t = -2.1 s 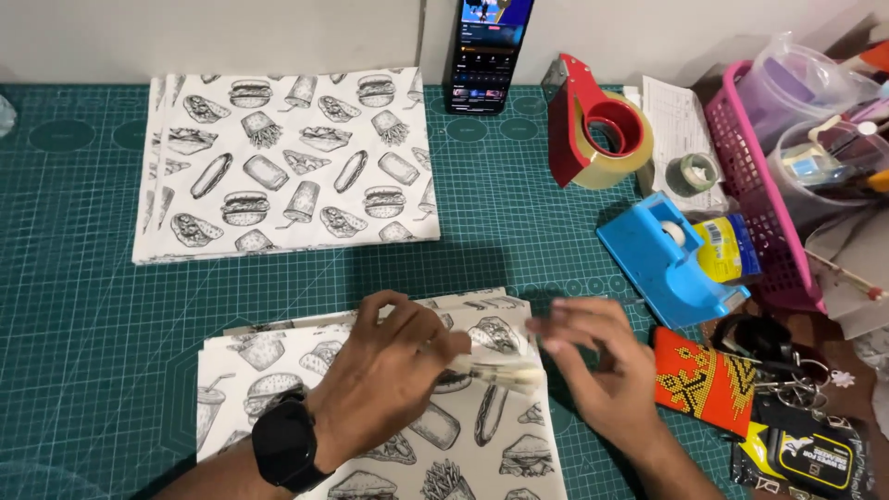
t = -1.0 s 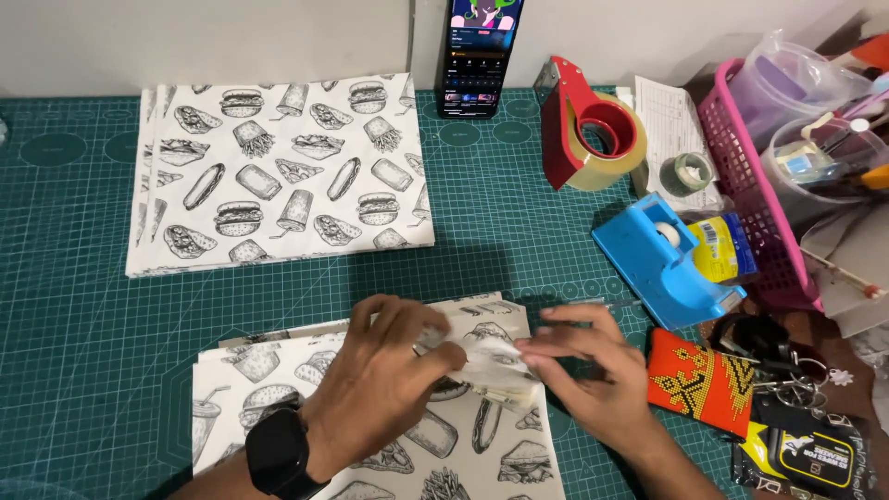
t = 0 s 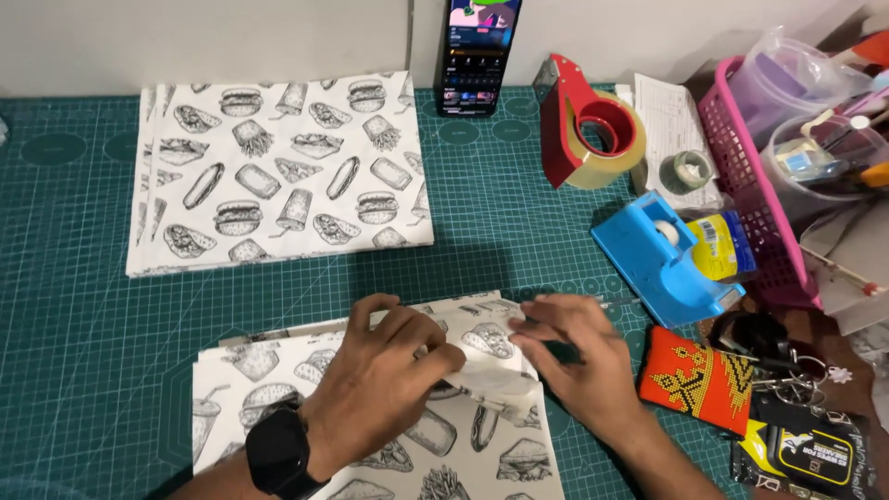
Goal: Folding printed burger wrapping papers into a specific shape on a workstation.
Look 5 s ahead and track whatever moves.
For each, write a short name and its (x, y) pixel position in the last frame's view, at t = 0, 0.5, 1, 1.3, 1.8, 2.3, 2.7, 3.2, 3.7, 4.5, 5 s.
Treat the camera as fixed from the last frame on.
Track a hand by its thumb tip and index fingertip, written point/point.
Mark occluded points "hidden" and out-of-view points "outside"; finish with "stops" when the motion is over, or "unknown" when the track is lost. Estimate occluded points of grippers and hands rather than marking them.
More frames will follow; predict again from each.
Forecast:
left hand: (410, 358)/(451, 363) (414, 356)/(452, 363) (421, 353)/(451, 354) (426, 364)/(448, 360) (412, 359)/(450, 360) (410, 359)/(450, 362) (411, 355)/(449, 362) (408, 354)/(452, 357) (428, 358)/(452, 352) stops
right hand: (512, 348)/(524, 315) (514, 347)/(526, 313) (523, 344)/(531, 312) (521, 352)/(529, 325) (516, 348)/(524, 319) (516, 347)/(522, 321) (514, 345)/(520, 316) (517, 346)/(522, 318) (520, 340)/(532, 308) (523, 350)/(523, 336) (519, 345)/(521, 318)

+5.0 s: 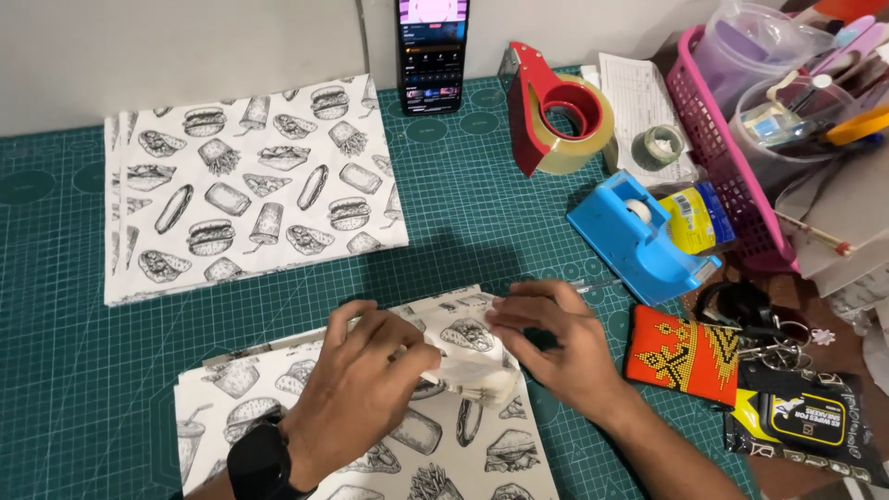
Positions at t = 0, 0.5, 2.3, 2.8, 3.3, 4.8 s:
stack of burger-print wrapping papers: (371, 433) (374, 432) outside outside outside (90, 450)
stack of burger-print wrapping papers: hidden hidden (357, 456) (357, 456) (357, 456) (366, 437)
left hand: (412, 362)/(429, 364) (413, 359)/(433, 363) outside (32, 391)/(36, 363) (15, 405)/outside (413, 362)/(418, 361)
right hand: (496, 337)/(496, 311) (495, 336)/(495, 307) (555, 316)/(566, 282) unknown

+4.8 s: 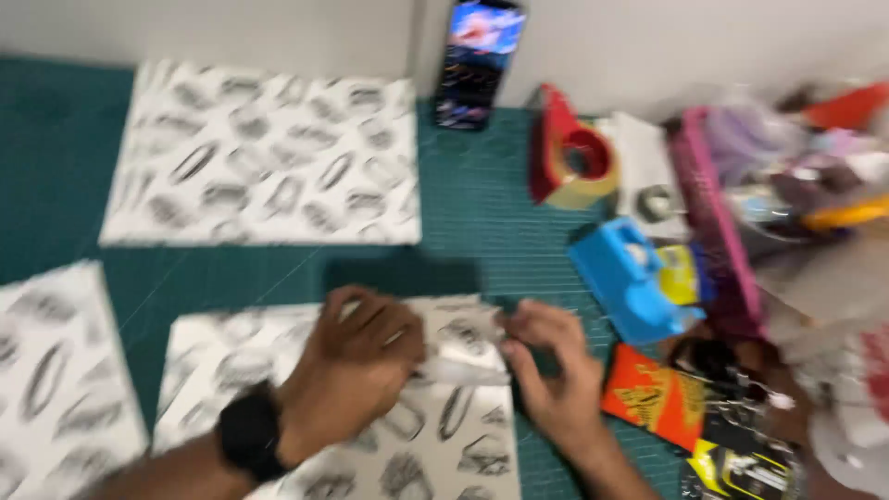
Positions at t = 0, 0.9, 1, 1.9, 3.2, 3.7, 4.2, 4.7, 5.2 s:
left hand: (409, 348)/(414, 348) (390, 351)/(421, 354) (397, 347)/(423, 354) (396, 341)/(419, 347) (397, 357)/(417, 362) (393, 357)/(427, 349) (399, 349)/(422, 353) (407, 351)/(420, 358) (401, 356)/(418, 357)
right hand: (509, 344)/(512, 331) (485, 359)/(501, 329) (511, 348)/(522, 318) (513, 352)/(533, 314) (510, 349)/(522, 328) (506, 338)/(517, 312) (486, 343)/(502, 306) (485, 338)/(502, 310) (482, 342)/(496, 321)

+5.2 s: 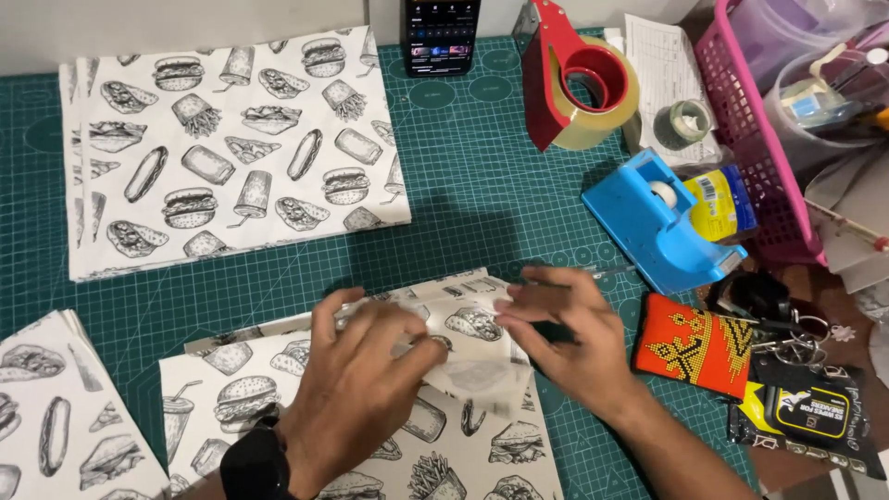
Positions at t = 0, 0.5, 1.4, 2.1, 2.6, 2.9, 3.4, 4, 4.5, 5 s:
right hand: (499, 328)/(511, 306) (498, 334)/(509, 311) (501, 326)/(511, 292) (514, 335)/(511, 316) (507, 336)/(511, 317) (506, 323)/(513, 288) (499, 329)/(506, 296) (509, 348)/(510, 329) (523, 339)/(538, 306) (536, 327)/(547, 281)

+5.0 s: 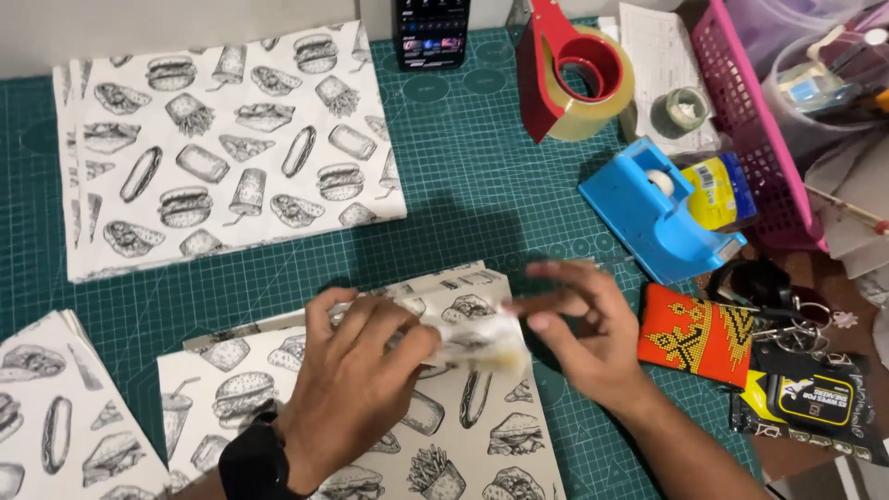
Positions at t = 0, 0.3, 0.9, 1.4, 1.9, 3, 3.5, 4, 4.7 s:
right hand: (533, 319)/(544, 273) (497, 324)/(523, 270) (523, 323)/(540, 277) (532, 314)/(531, 279) (523, 306)/(525, 265) (502, 318)/(511, 286) (510, 341)/(514, 302) (511, 341)/(503, 326) (503, 321)/(514, 275)

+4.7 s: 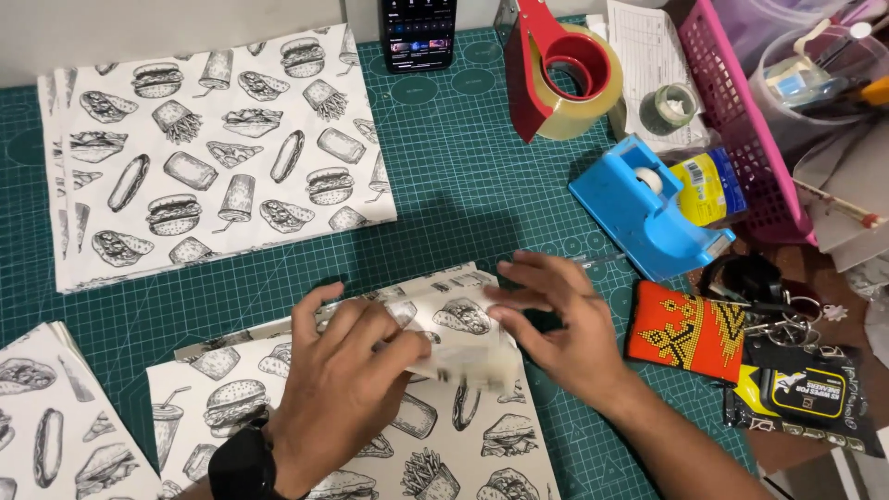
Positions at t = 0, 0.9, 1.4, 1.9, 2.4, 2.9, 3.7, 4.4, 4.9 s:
stack of burger-print wrapping papers: (361, 418) (360, 420) (359, 421) (364, 421) (357, 422) (354, 422) stops
left hand: (401, 352)/(418, 355) (398, 354)/(421, 349) (409, 361)/(426, 350) (392, 353)/(419, 351) (399, 358)/(420, 353) (399, 355)/(419, 354) (401, 347)/(414, 332) (396, 350)/(413, 347) (392, 349)/(414, 349)
right hand: (494, 319)/(504, 273) (491, 313)/(495, 271) (493, 316)/(495, 276) (494, 320)/(496, 280) (491, 322)/(497, 284) (487, 322)/(501, 283) (488, 323)/(498, 276) (486, 326)/(496, 283) (489, 323)/(494, 295)

